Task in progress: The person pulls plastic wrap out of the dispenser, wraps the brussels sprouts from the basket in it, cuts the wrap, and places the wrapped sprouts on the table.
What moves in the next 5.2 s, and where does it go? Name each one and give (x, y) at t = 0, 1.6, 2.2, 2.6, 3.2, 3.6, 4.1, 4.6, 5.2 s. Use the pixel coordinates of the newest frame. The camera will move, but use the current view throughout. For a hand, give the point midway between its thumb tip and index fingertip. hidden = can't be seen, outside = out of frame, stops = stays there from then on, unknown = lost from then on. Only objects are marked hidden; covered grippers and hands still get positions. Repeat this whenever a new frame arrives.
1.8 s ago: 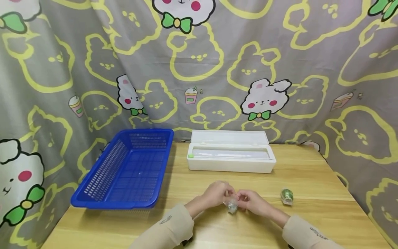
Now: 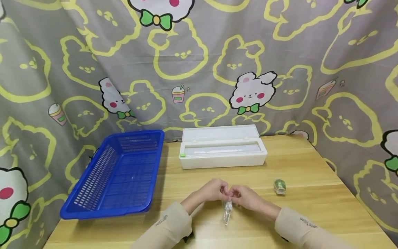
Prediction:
brussels sprout in plastic wrap: (228, 206) (226, 197) (230, 188) (229, 194) (228, 196) stops
left hand: (228, 200) (228, 203) (227, 183) (228, 189) (228, 192) (229, 193) (230, 200) (227, 200) (230, 201)

